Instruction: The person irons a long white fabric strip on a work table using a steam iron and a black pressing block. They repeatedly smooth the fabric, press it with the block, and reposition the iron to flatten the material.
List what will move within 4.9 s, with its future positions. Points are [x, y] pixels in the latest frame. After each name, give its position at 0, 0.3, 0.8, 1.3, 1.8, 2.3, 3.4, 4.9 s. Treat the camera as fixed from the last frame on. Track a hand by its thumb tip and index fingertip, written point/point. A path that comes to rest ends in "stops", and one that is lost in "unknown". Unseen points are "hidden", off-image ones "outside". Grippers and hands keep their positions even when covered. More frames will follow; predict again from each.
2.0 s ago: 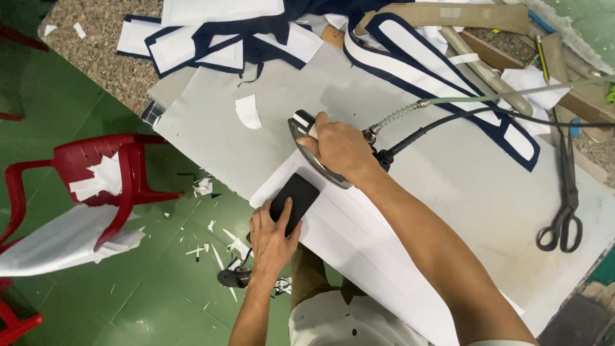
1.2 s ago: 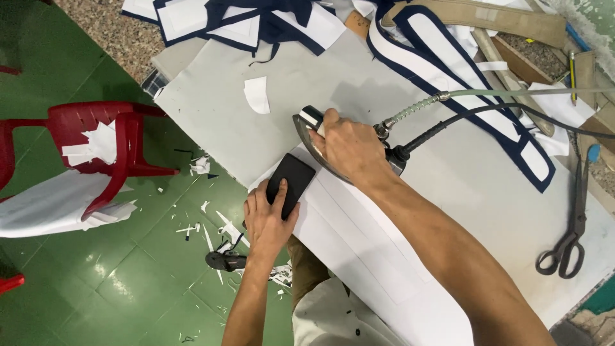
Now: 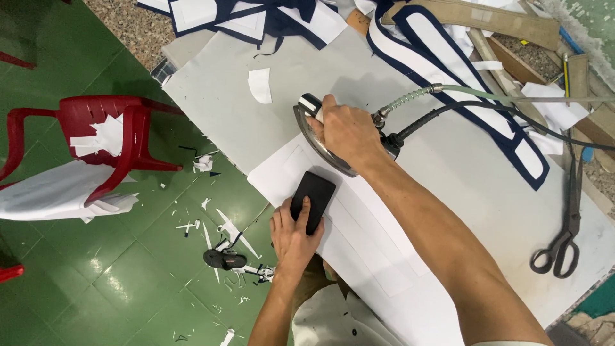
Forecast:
steam iron: [341, 137] [341, 137] [339, 137] [339, 137] [340, 131] [341, 129] [380, 200] [410, 242]
black pressing block: [311, 202] [303, 196] [277, 170] [277, 170] [280, 171] [307, 191] [317, 121] [319, 138]
left hand: [318, 216]/[307, 198] [311, 211]/[298, 193] [288, 182]/[273, 167] [288, 183]/[273, 167] [293, 185]/[277, 167] [311, 208]/[315, 188] [316, 140]/[331, 116] [305, 154]/[337, 131]
right hand: [311, 122]/[331, 118] [310, 123]/[329, 119] [308, 123]/[329, 118] [307, 121]/[328, 116] [307, 123]/[326, 115] [305, 121]/[324, 113] [349, 195]/[369, 188] [391, 230]/[405, 232]

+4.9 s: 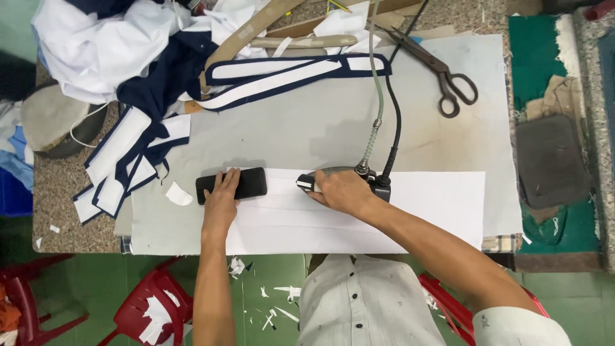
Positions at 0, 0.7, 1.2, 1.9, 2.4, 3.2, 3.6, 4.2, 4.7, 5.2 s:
steam iron: [343, 185] [509, 184] [418, 146] [372, 123] [375, 122] [375, 122] [375, 122] [375, 122] [374, 123] [383, 129]
black pressing block: [232, 185] [352, 130] [303, 102] stops
large tailor's scissors: [438, 69] [438, 69] [438, 69] [438, 69] [473, 86] [244, 139] [224, 131] [230, 133] stops
small white fabric piece: [178, 195] [178, 195] [178, 195] [178, 195] [178, 195] [178, 195] [191, 195] [205, 201] [276, 210] [344, 218]
left hand: [236, 202]/[239, 170] [359, 145]/[358, 117] [309, 127]/[297, 105] [323, 184]/[309, 163] [366, 184]/[354, 162] [178, 199]/[172, 196] [194, 194]/[186, 196] [211, 201]/[215, 202] [313, 215]/[315, 210] [358, 301]/[345, 293]
right hand: [311, 194]/[325, 185] [489, 179]/[507, 169] [396, 142]/[411, 130] [396, 140]/[384, 125] [488, 127]/[496, 98] [257, 159]/[247, 138] [248, 133]/[240, 123] [308, 194]/[303, 185] [373, 123]/[377, 105] [359, 121]/[368, 110]

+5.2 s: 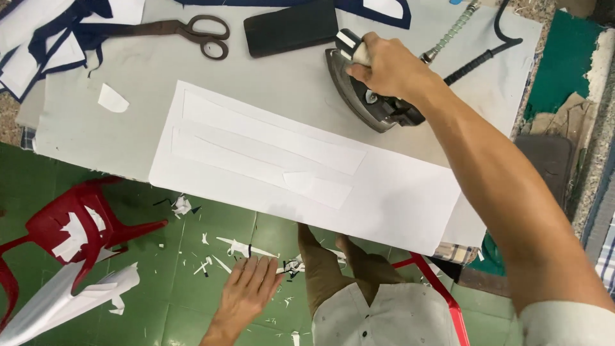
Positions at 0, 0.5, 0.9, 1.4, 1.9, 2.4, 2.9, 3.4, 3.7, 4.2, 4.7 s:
steam iron: [375, 86] [442, 191] [437, 212] [421, 206] [410, 206] [406, 206] [406, 206] [409, 208] [406, 209] [389, 203] [369, 189]
left hand: [286, 274]/[273, 262] [330, 209]/[312, 179] [360, 228]/[347, 190] [362, 228]/[350, 190] [361, 226]/[349, 189] [351, 225]/[336, 191] [348, 224]/[337, 190] [347, 224]/[337, 191] [346, 224]/[336, 190] [346, 223]/[334, 190] [341, 226]/[326, 193]
right hand: [350, 67]/[366, 58] [442, 197]/[448, 166] [432, 228]/[446, 199] [404, 224]/[416, 197] [391, 222]/[401, 195] [387, 219]/[399, 201] [386, 219]/[399, 201] [388, 218]/[403, 202] [386, 221]/[400, 202] [370, 214]/[382, 197] [345, 197]/[358, 181]

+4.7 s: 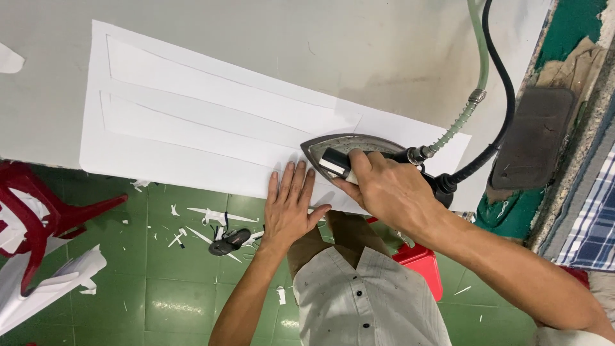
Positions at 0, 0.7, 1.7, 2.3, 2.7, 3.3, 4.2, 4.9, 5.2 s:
steam iron: [370, 167] [331, 155] [334, 155] [339, 163] [342, 165] [338, 171] stops
black pressing block: outside outside outside [171, 134] [114, 105] [111, 126] [99, 130] [106, 116] [105, 116]
left hand: [334, 205]/[314, 169] [374, 213]/[324, 206] [249, 63]/[238, 12] [195, 134]/[165, 106] [159, 119]/[123, 89] [166, 116]/[122, 87] [165, 114]/[119, 87] [153, 115]/[120, 92] [151, 115]/[121, 93]
right hand: [342, 179]/[356, 157] [301, 176]/[304, 146] [294, 168]/[314, 151] [297, 171]/[318, 163] [300, 174]/[324, 164] [295, 172]/[319, 158] [294, 170]/[318, 155] [293, 179]/[316, 160] [293, 182]/[317, 163]

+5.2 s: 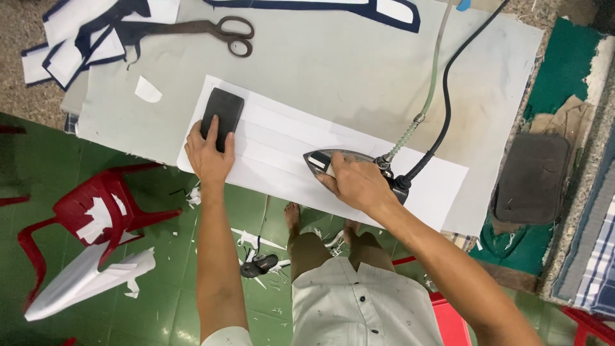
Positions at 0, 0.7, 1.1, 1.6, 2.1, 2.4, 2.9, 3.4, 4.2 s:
steam iron: [354, 175] [355, 182] [354, 184] [345, 174] [280, 152] [280, 156] [344, 174] [351, 178] [351, 183]
black pressing block: [221, 118] [220, 122] [220, 122] [202, 119] [166, 114] [167, 116] [227, 130] [214, 125] [215, 125]
left hand: [231, 132]/[216, 116] [232, 135]/[216, 119] [233, 136]/[216, 119] [212, 138]/[196, 116] [183, 130]/[162, 112] [185, 130]/[161, 109] [238, 146]/[229, 120] [229, 133]/[213, 113] [229, 135]/[214, 115]
right hand: [320, 179]/[339, 170] [318, 179]/[337, 172] [321, 181]/[336, 169] [317, 177]/[334, 163] [255, 164]/[271, 151] [251, 164]/[268, 152] [311, 180]/[330, 165] [317, 180]/[337, 172] [319, 183]/[337, 174]

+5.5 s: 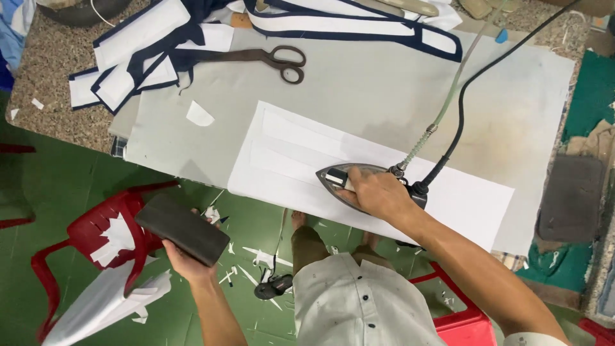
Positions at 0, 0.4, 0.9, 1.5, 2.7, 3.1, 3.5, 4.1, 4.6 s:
steam iron: [370, 188] [319, 171] [401, 199] [515, 195] [498, 128] [498, 128] [498, 128] [499, 126] [502, 136]
black pressing block: [183, 230] [211, 165] [292, 179] [410, 198] [338, 121] [344, 92] stops
small white fabric piece: [199, 114] [199, 114] [199, 114] [199, 114] [199, 114] [199, 114] [200, 120] [281, 170] [270, 170]
left hand: [179, 227]/[194, 210] [223, 186]/[208, 160] [299, 194]/[306, 170] [414, 216]/[411, 192] [337, 134]/[337, 111] [199, 120]/[188, 113] [210, 123]/[203, 122] [280, 169]/[282, 177] [278, 172]/[280, 178]
right hand: [341, 194]/[356, 182] [286, 179]/[302, 168] [376, 207]/[391, 197] [510, 187]/[525, 184] [358, 148]/[359, 128] [334, 111]/[350, 91] [338, 153]/[349, 133] [488, 110]/[505, 88] [491, 112]/[515, 103]

